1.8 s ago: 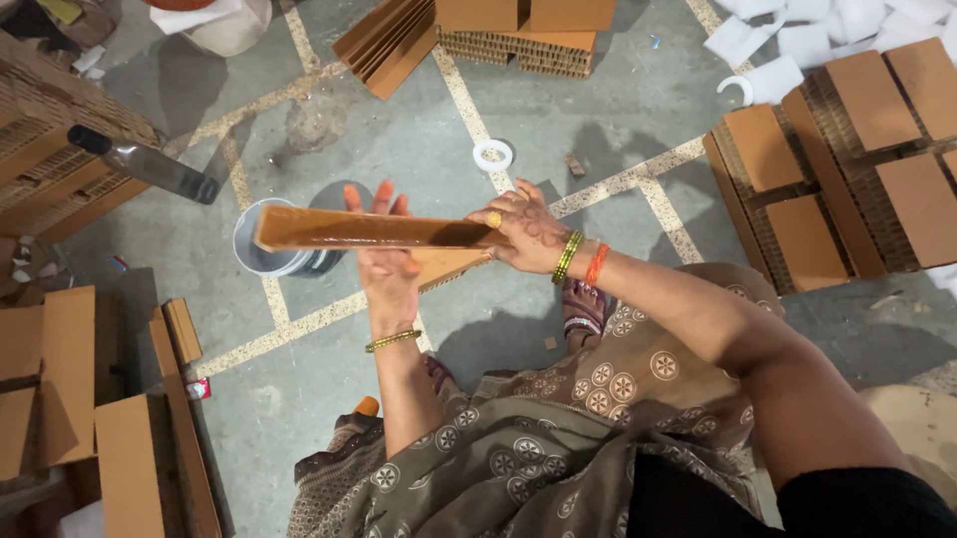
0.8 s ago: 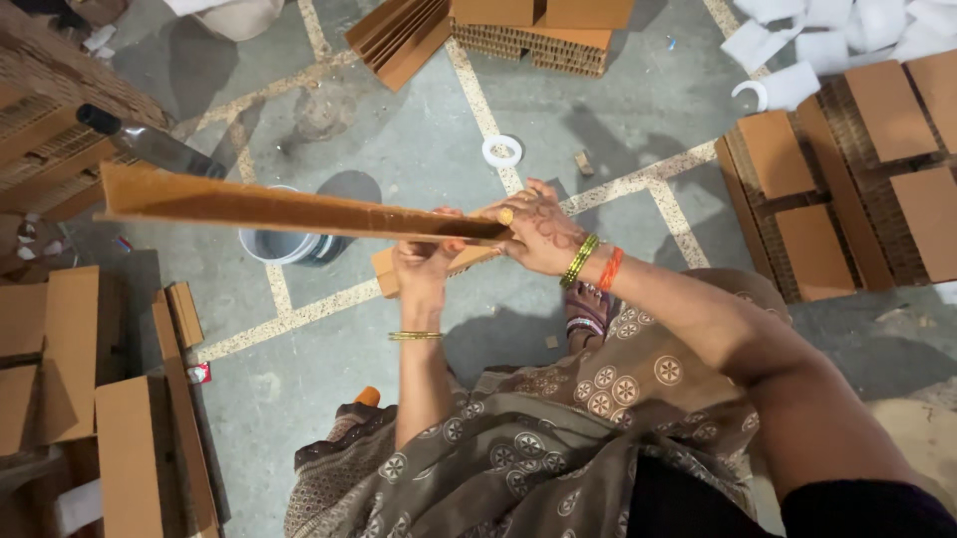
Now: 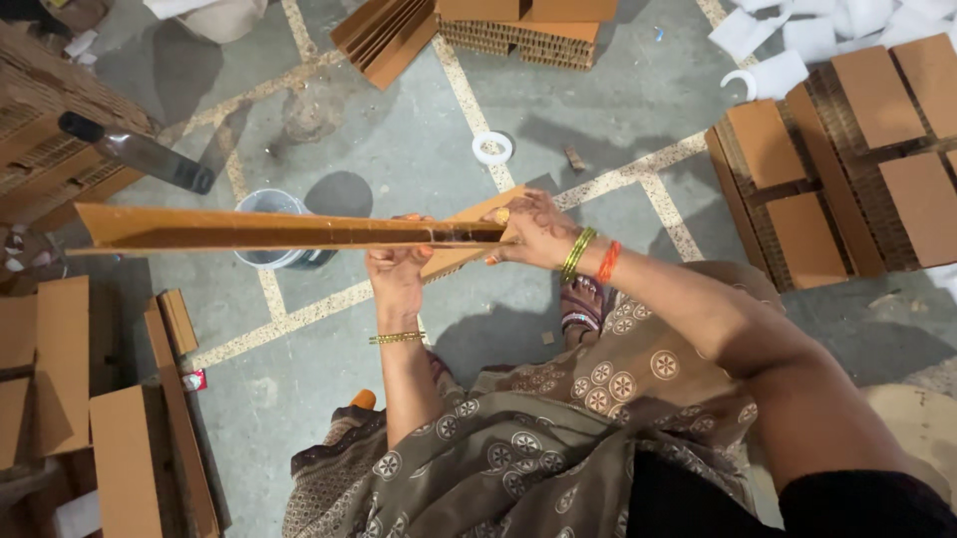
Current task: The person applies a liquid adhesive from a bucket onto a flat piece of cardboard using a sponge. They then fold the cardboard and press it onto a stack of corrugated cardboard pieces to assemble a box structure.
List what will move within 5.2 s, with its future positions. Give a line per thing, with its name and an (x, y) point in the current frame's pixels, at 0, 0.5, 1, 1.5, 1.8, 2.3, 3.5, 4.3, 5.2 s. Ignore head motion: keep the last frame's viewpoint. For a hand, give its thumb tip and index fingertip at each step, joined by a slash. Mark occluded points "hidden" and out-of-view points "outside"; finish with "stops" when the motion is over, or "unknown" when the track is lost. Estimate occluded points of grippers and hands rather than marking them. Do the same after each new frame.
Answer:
long brown cardboard angle strip: (336, 232) (323, 233) (340, 222) (350, 228) (381, 219) (396, 222) (434, 199) (461, 217) (450, 213)
left hand: (429, 246)/(410, 224) (433, 245)/(415, 221) (423, 241)/(406, 215) (420, 238)/(383, 197) (309, 251)/(316, 208) (263, 285)/(293, 237) (325, 235)/(338, 227) (388, 241)/(373, 239) (435, 279)/(402, 217)
right hand: (489, 266)/(484, 220) (499, 273)/(477, 209) (501, 227)/(480, 212) (514, 215)/(501, 188) (530, 200)/(518, 174) (540, 175)/(534, 168) (531, 162)/(524, 148) (543, 187)/(534, 173) (531, 232)/(504, 176)

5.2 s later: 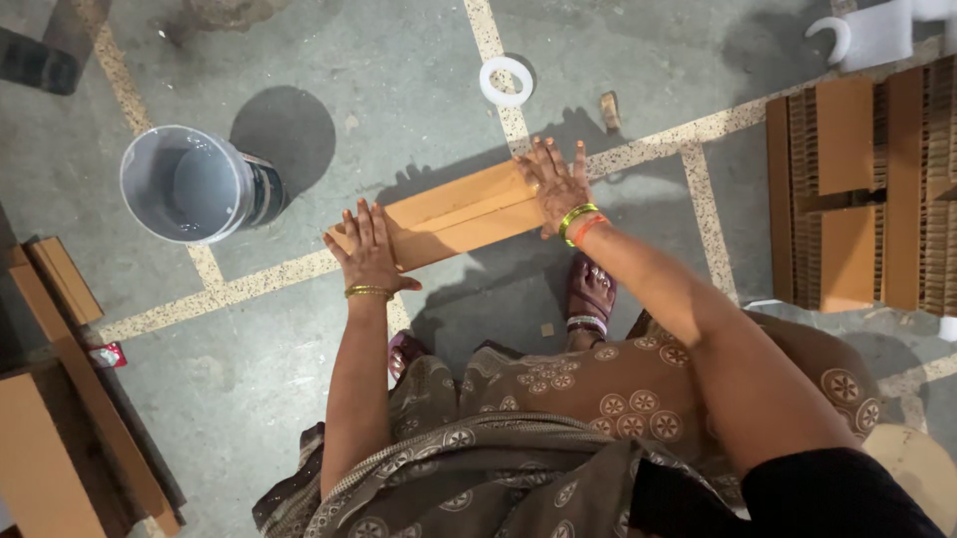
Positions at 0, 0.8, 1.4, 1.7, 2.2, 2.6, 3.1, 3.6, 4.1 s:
long brown cardboard angle strip: (441, 203) (443, 214) (449, 226) (459, 230) (449, 218) (447, 218) (446, 218) (447, 219) (443, 237)
left hand: (421, 291)/(372, 203) (416, 277)/(377, 214) (412, 276)/(382, 224) (415, 280)/(391, 228) (387, 234)/(326, 213) (366, 244)/(331, 235) (366, 243)/(331, 232) (368, 243)/(328, 229) (369, 257)/(342, 246)
right hand: (547, 239)/(519, 156) (542, 202)/(524, 165) (537, 209)/(522, 171) (529, 235)/(520, 178) (537, 219)/(517, 173) (550, 140)/(551, 119) (533, 140)/(521, 132) (532, 153)/(532, 149) (516, 163)/(523, 154)

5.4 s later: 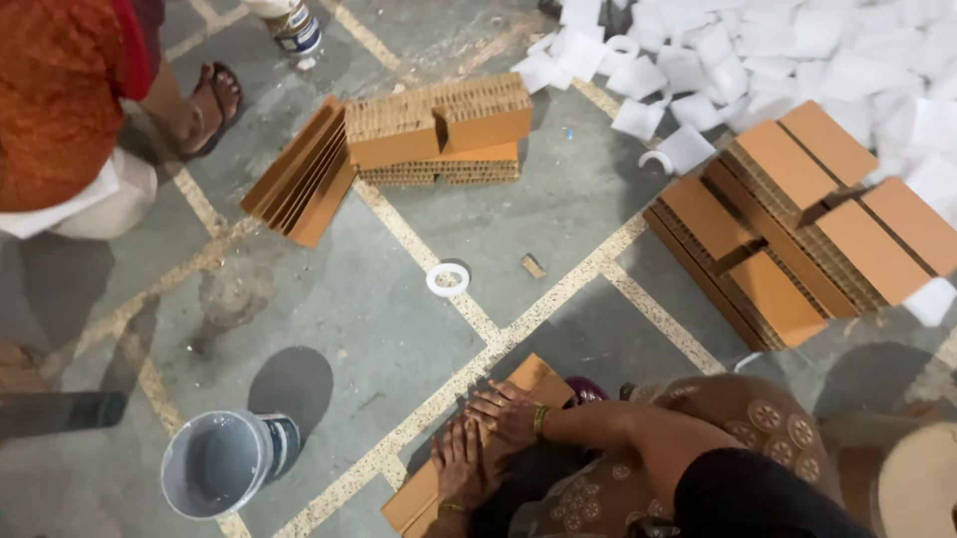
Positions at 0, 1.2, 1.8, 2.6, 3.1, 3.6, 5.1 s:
long brown cardboard angle strip: (461, 433) (485, 441) (478, 440) (473, 445) (473, 435) (484, 427) (470, 434)
left hand: (505, 463)/(470, 417) (465, 522)/(436, 463) (479, 501)/(447, 441) (508, 473)/(471, 423) (451, 528)/(424, 466) (457, 513)/(428, 454) (443, 518)/(424, 456)
right hand: (490, 443)/(466, 409) (536, 418)/(506, 410) (530, 433)/(493, 405) (501, 439)/(479, 416) (539, 408)/(501, 392) (546, 402)/(506, 385) (531, 409)/(499, 390)

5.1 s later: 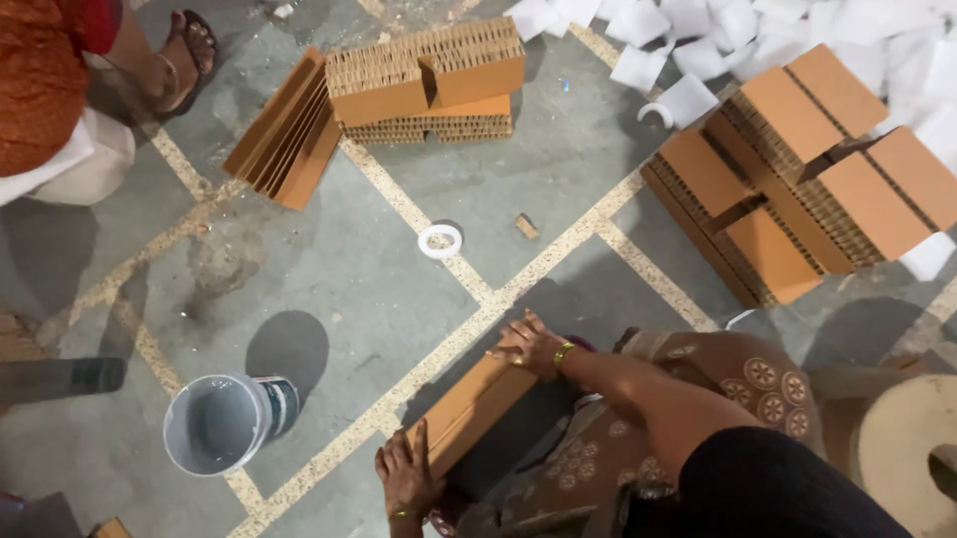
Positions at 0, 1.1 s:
left hand: (439, 476)/(418, 418) (503, 425)/(471, 374)

